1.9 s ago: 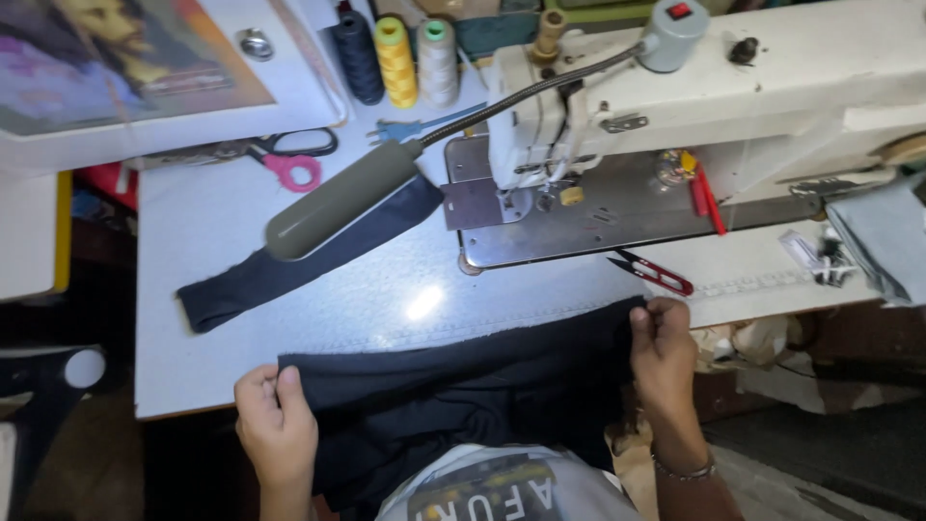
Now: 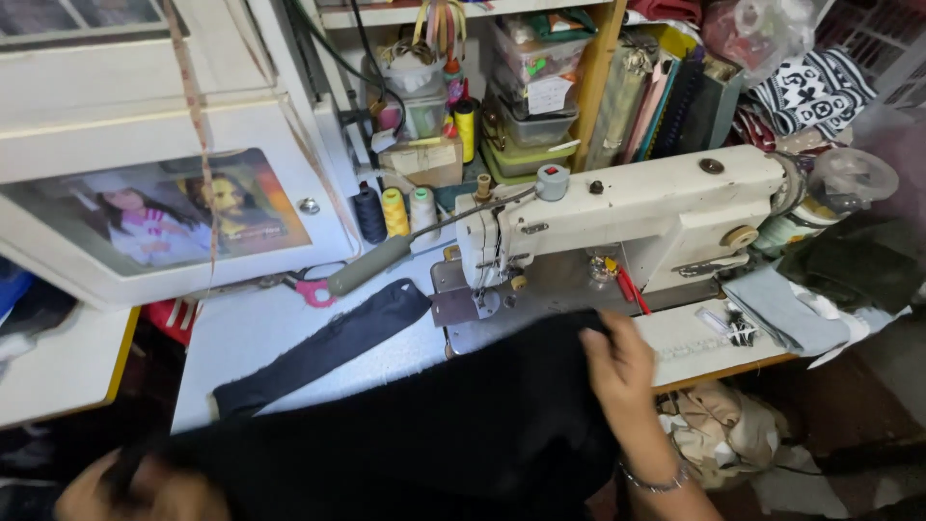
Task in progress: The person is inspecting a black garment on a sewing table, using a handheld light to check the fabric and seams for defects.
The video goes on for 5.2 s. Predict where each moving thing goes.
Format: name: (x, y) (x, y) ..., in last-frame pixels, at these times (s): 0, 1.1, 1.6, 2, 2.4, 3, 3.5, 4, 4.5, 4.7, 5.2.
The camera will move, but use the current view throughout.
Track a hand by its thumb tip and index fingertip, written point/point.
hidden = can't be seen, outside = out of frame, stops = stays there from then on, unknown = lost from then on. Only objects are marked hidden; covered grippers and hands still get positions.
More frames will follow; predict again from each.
black garment: (412, 434) (394, 432) (394, 424) (396, 417) (393, 420) (397, 414) (391, 422) (401, 419) (400, 422) (391, 415) (392, 417)
left hand: (157, 455)/(188, 478) (251, 357)/(242, 352) (415, 394)/(408, 381) (399, 379)/(398, 382) (352, 410)/(356, 406) (407, 390)/(405, 398) outside (410, 373)/(407, 359) (419, 333)/(414, 326) (400, 326)/(399, 326) (433, 334)/(427, 324)
right hand: (590, 333)/(593, 316) (506, 314)/(501, 301) (507, 316)/(502, 304) (507, 317)/(504, 306) (508, 324)/(506, 311) (508, 327)/(506, 315) (508, 331)/(504, 318) (503, 333)/(492, 323) (456, 320)/(447, 315) (447, 315)/(442, 314) (444, 321)/(444, 320)

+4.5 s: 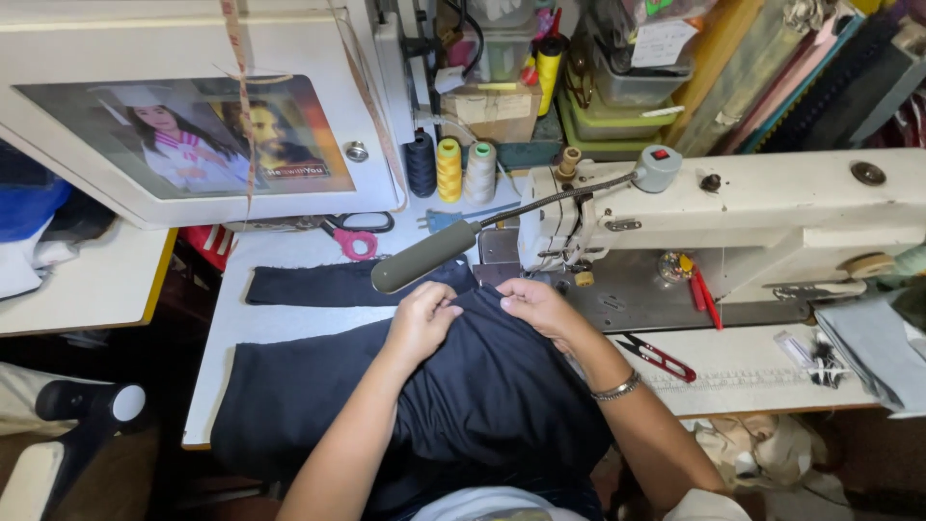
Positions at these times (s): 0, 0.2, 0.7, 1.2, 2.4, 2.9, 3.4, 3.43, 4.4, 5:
black garment: (427, 398) (418, 388) (418, 391) (416, 390) (421, 394) (410, 394) (412, 394) (411, 394) (403, 391) (396, 385)
razor blade: (613, 301) (613, 301) (613, 301) (613, 301) (613, 301) (600, 305) (585, 313) (585, 315) (612, 405) (560, 341)
left hand: (458, 309)/(455, 300) (439, 297)/(438, 297) (474, 313)/(467, 298) (457, 306)/(466, 295) (449, 311)/(459, 309) (467, 330)/(453, 321) (457, 325)/(474, 303) (460, 323)/(475, 302) (435, 306)/(441, 262) (429, 284)/(434, 262)
right hand: (500, 302)/(491, 293) (490, 292)/(485, 289) (486, 298)/(486, 297) (493, 298)/(489, 294) (517, 298)/(507, 292) (609, 318)/(605, 305) (600, 331)/(589, 317) (599, 334)/(588, 320) (623, 419)/(619, 404) (564, 347)/(565, 336)

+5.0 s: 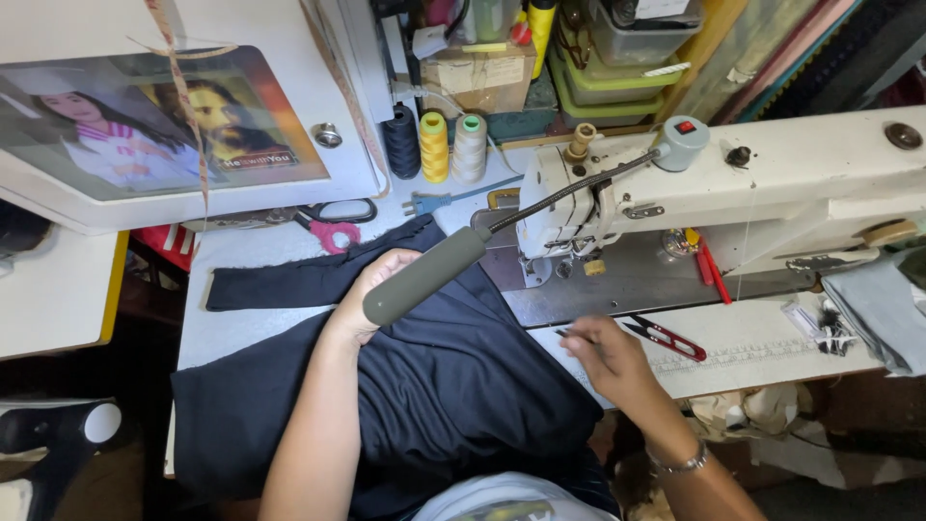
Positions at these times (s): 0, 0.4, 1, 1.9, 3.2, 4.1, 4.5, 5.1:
black garment: (391, 391) (394, 390) (395, 389) (397, 392) (397, 387) (404, 387) (409, 394) (410, 411)
gray gooseneck lamp: (424, 276) (424, 276) (424, 276) (424, 276) (424, 276) (423, 267) (435, 296) (473, 324)
razor blade: (564, 333) (519, 296) (456, 246) (459, 241) hidden (448, 266) (447, 263) (445, 259)
left hand: (417, 279)/(421, 252) (424, 289)/(420, 243) (441, 309)/(440, 287) (428, 293)/(414, 272) (437, 283)/(423, 283) (457, 336)/(375, 258) (487, 304)/(438, 292) (275, 388)/(209, 377)
right hand: (570, 339)/(570, 327) (457, 276)/(456, 268) (467, 253)/(468, 259) (462, 250)/(464, 257) (460, 256)/(461, 261) (448, 276)/(442, 276) (450, 273)/(445, 272) (448, 267)/(453, 268)

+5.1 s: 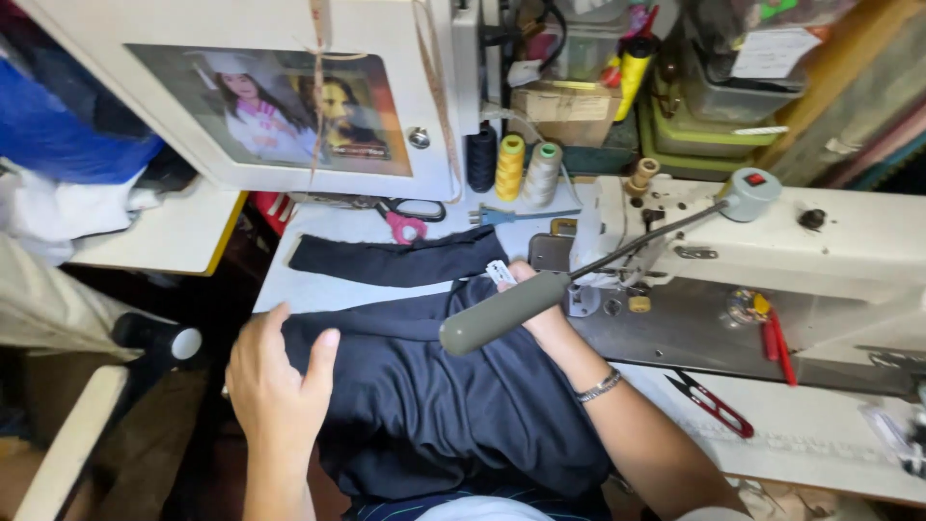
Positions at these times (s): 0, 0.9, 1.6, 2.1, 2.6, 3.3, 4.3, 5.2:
black garment: (434, 398) (413, 349) (397, 336) stops
razor blade: (499, 272) (518, 255) (512, 264) (510, 268) (507, 272) stops
left hand: (327, 333)/(281, 309) (316, 246)/(294, 208) (478, 275)/(472, 275) (489, 279)/(486, 283) (477, 281)/(465, 284) (485, 279)/(478, 278) (488, 281)/(485, 281) (484, 282)/(477, 282)
right hand: (501, 281)/(505, 283) (522, 265)/(522, 271) (512, 273)/(511, 277) (512, 273)/(509, 280) (513, 272)/(513, 287) (505, 281)/(509, 288) stops

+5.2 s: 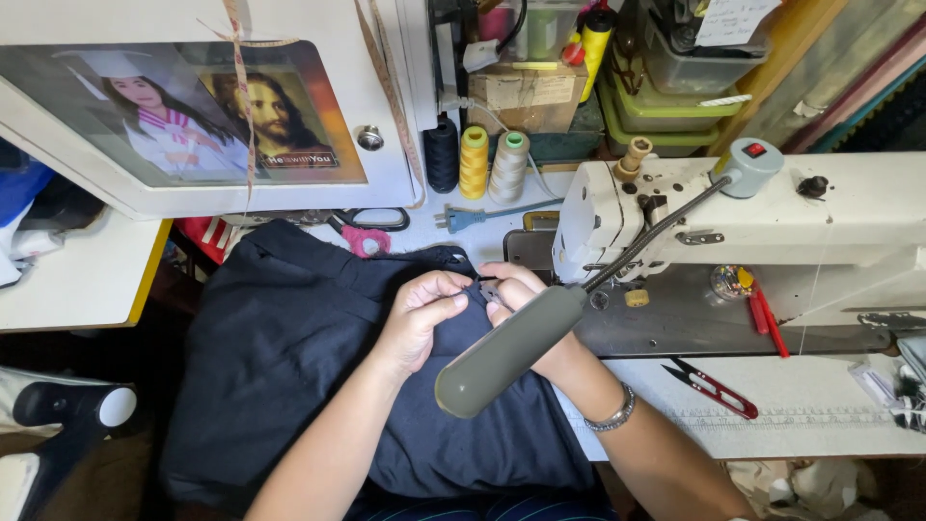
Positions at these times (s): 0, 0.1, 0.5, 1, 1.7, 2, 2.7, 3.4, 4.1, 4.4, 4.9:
right hand: (493, 298)/(493, 304) (493, 303)/(492, 308) (490, 302)/(493, 311) (482, 304)/(495, 314) (487, 298)/(499, 321) (483, 305)/(500, 319) (484, 305)/(498, 322) (486, 304)/(497, 315) (493, 294)/(505, 304) (487, 300)/(498, 311) (486, 302)/(487, 314)

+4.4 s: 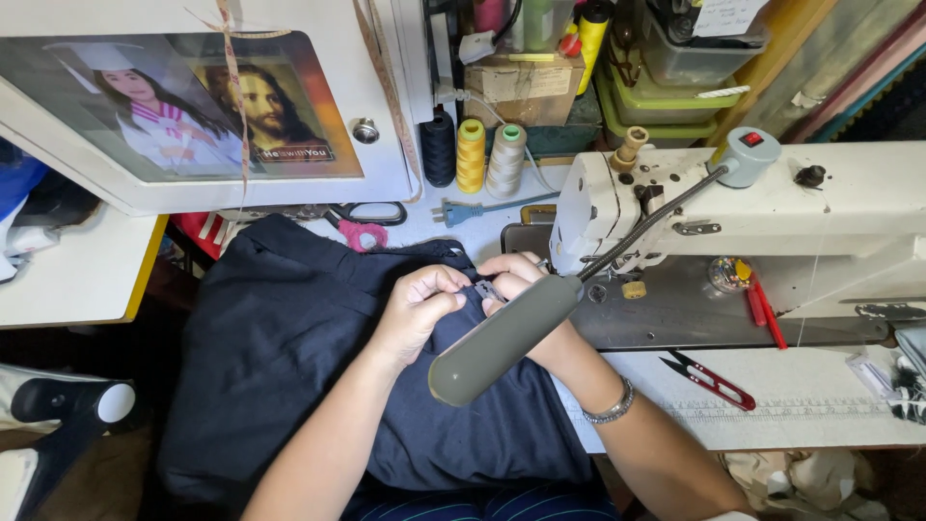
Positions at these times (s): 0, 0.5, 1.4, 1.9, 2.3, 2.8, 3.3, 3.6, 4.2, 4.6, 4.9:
left hand: (463, 298)/(456, 298) (465, 301)/(461, 299) (465, 302)/(459, 299) (460, 303)/(451, 301) (459, 306)/(452, 298) (474, 326)/(475, 301) (463, 323)/(477, 292) (465, 322)/(478, 287) stops
right hand: (487, 292)/(498, 304) (485, 294)/(486, 306) (478, 297)/(492, 308) (489, 295)/(492, 301) (485, 301)/(496, 304) (484, 298)/(503, 307) (484, 305)/(503, 311) (476, 306)/(496, 317) (471, 316)/(488, 319) stops

